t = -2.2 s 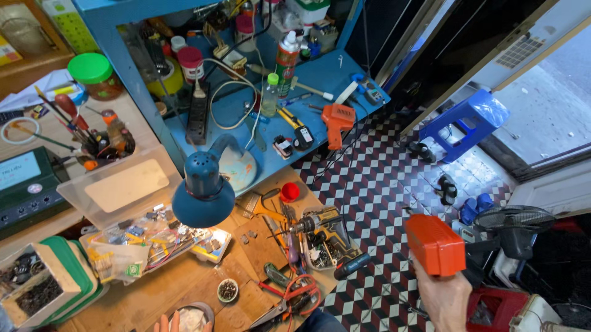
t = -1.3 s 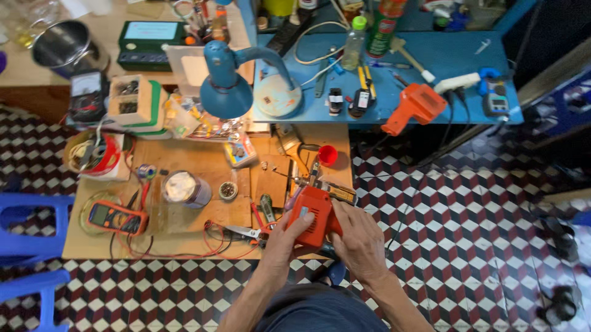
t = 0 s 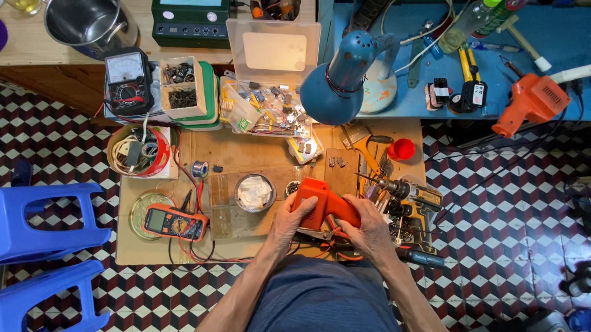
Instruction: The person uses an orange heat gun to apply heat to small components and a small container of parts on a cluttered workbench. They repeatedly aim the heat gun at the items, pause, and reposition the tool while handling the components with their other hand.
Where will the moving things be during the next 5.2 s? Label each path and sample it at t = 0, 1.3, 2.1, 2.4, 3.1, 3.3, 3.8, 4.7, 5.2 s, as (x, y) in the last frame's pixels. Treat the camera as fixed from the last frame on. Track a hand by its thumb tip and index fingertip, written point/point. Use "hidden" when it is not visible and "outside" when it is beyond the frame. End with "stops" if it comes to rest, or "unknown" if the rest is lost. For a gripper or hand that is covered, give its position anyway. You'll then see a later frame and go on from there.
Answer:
right hand: (338, 222)/(345, 196) (335, 224)/(343, 200) (338, 227)/(346, 204) (337, 225)/(346, 203) (338, 236)/(348, 210) (339, 236)/(349, 211) (338, 236)/(350, 208) (339, 231)/(347, 207) (340, 229)/(346, 205)

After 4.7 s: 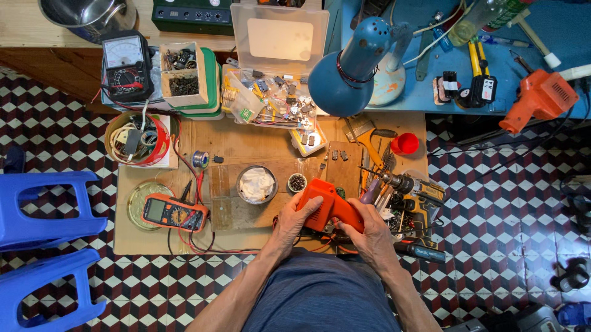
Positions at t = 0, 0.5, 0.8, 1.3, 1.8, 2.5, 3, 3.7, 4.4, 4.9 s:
orange cordless soldering gun with display: (326, 205) (326, 204) (335, 205) (429, 216) (420, 230) (349, 198) (345, 200) (345, 199) (345, 194) (344, 191)
left hand: (318, 199)/(323, 191) (317, 198)/(320, 191) (339, 202)/(327, 198) (351, 214)/(352, 211) (347, 218)/(348, 215) (325, 229)/(321, 230) (318, 228)/(317, 228) stops
right hand: (339, 225)/(348, 202) (340, 223)/(348, 199) (349, 209)/(352, 185) (397, 224)/(401, 221) (401, 240)/(397, 226) (334, 213)/(336, 214) (330, 214)/(335, 218) (329, 214)/(334, 217) (328, 207)/(333, 214) (327, 203)/(332, 213)

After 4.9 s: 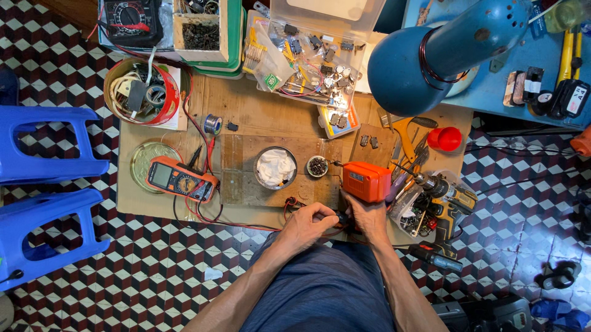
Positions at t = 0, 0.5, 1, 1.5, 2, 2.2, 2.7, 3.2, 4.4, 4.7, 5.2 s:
orange cordless soldering gun with display: (366, 182) (365, 181) (364, 183) (367, 181) (365, 180) (365, 180) (364, 183) (376, 193) (410, 218) (411, 219) (362, 187)
left hand: (336, 219)/(332, 217) (334, 218)/(331, 216) (335, 218)/(331, 215) (335, 218)/(331, 215) (335, 217)/(331, 214) (334, 217)/(331, 214) (333, 216)/(330, 213) (331, 215)/(327, 211) (340, 211)/(336, 207) (342, 213)/(338, 208) (317, 227)/(313, 224)
right hand: (345, 192)/(349, 202) (344, 192)/(348, 199) (344, 196)/(348, 198) (346, 192)/(349, 200) (345, 191)/(348, 198) (344, 192)/(348, 200) (344, 195)/(348, 199) (352, 203)/(354, 207) (391, 228)/(397, 222) (393, 228)/(399, 219) (342, 196)/(342, 197)

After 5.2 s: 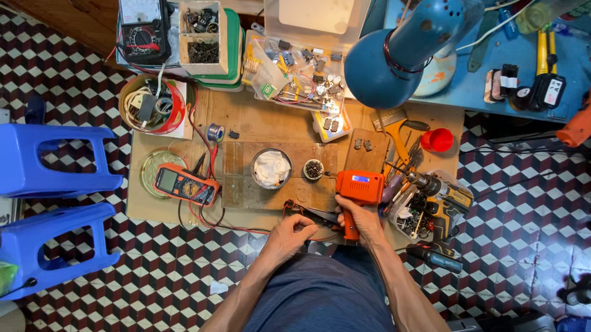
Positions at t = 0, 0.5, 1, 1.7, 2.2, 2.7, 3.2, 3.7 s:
orange cordless soldering gun with display: (358, 190) (357, 191) (357, 191) (358, 187) (358, 192) (355, 197) (357, 196) (380, 225)
left hand: (314, 228)/(311, 226) (310, 234)/(307, 233) (312, 233)/(308, 231) (313, 230)/(310, 228) (315, 229)/(312, 228) (313, 231)/(310, 229) (316, 227)/(313, 226) (338, 221)/(334, 220)
right hand: (339, 199)/(339, 200) (337, 199)/(339, 201) (337, 199)/(339, 201) (338, 193)/(340, 197) (338, 200)/(339, 203) (334, 201)/(335, 206) (337, 202)/(336, 206) (363, 234)/(367, 225)

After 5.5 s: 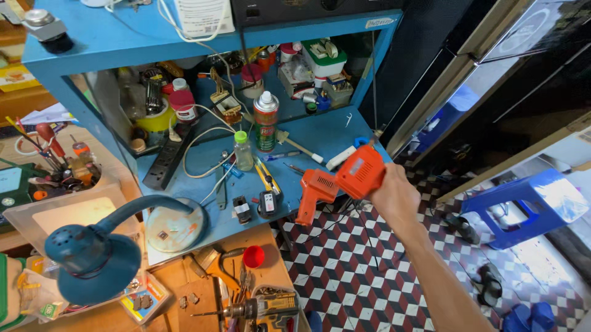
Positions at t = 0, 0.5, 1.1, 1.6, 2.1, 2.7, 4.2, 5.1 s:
orange cordless soldering gun with display: (361, 172) (319, 130) (324, 130) stops
orange corded soldering gun: (317, 190) (317, 190) (317, 190) (330, 192) outside outside outside outside
small round white container with dark contents: outside outside outside outside outside outside outside (132, 310)
right hand: (374, 184)/(385, 171) (331, 138)/(334, 123) (320, 203)/(318, 207) (311, 210)/(310, 211) outside outside outside outside

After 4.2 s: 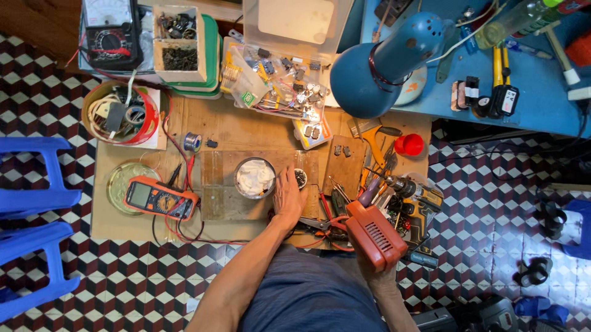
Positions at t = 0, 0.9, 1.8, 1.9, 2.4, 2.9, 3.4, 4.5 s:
orange corded soldering gun: (375, 236) (385, 201) (377, 198) stops
small round white container with dark contents: (299, 178) (328, 140) (330, 144) (330, 144) (331, 147) (333, 150) stops
left hand: (306, 189)/(290, 162) (336, 149)/(324, 122) (336, 158)/(327, 127) (336, 159)/(327, 128) (336, 162)/(329, 130) (338, 166)/(331, 133) stops
right hand: (357, 236)/(357, 227) (359, 201)/(368, 188) (354, 202)/(361, 191) (354, 201)/(360, 189) (356, 208)/(363, 201) (351, 202)/(358, 189) (350, 201)/(352, 187) (358, 218)/(353, 202)

